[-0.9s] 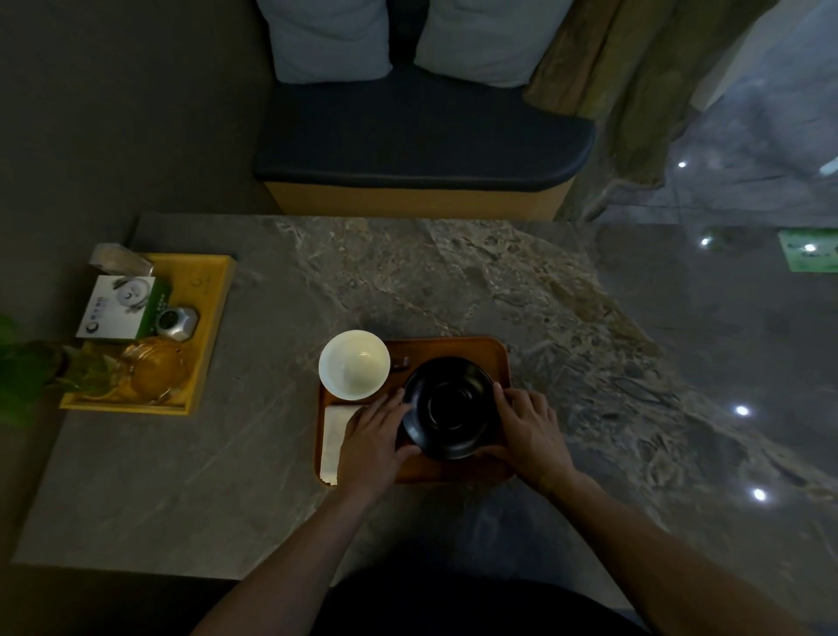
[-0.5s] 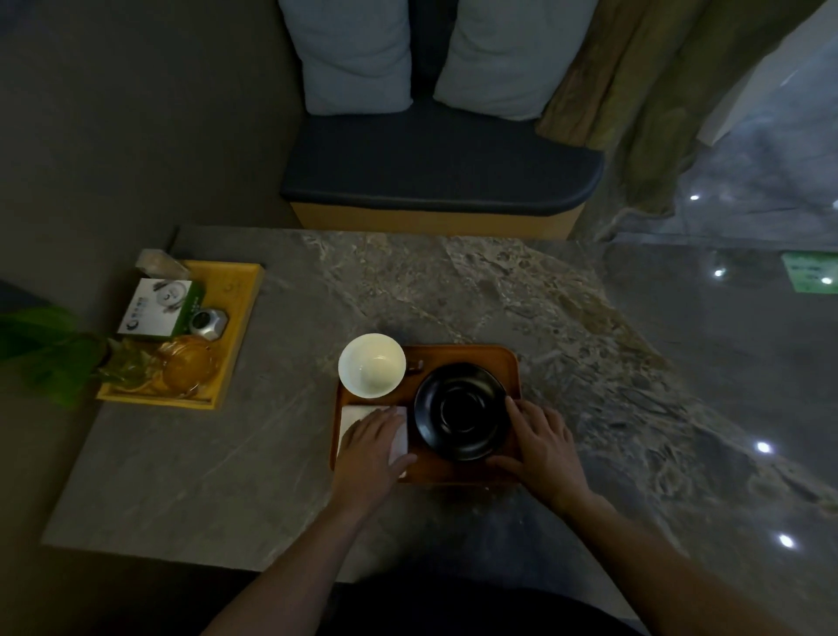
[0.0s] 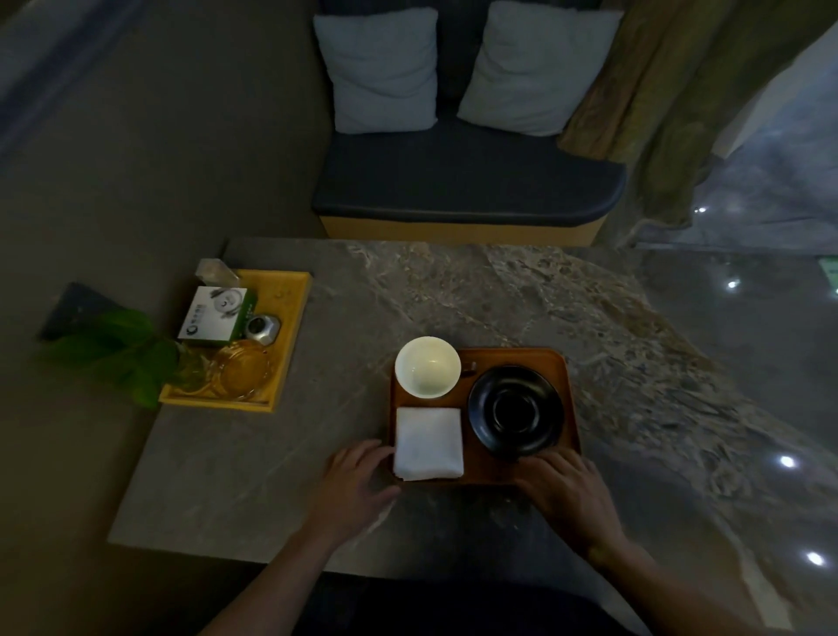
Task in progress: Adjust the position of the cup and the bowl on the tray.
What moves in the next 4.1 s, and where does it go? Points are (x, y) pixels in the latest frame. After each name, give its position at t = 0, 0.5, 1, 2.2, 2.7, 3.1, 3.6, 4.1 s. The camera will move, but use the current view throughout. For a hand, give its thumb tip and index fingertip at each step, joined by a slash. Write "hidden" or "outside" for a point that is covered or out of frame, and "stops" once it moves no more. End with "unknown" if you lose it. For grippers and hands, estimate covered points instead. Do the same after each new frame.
left hand: (398, 483)/(392, 444) (399, 469)/(398, 419) (410, 471)/(411, 422) (402, 471)/(409, 427) (406, 469)/(411, 430) (409, 471)/(411, 428) stops
right hand: (520, 483)/(518, 469) (445, 468)/(450, 419) (444, 467)/(448, 415) (443, 485)/(428, 431) (442, 472)/(438, 419) stops

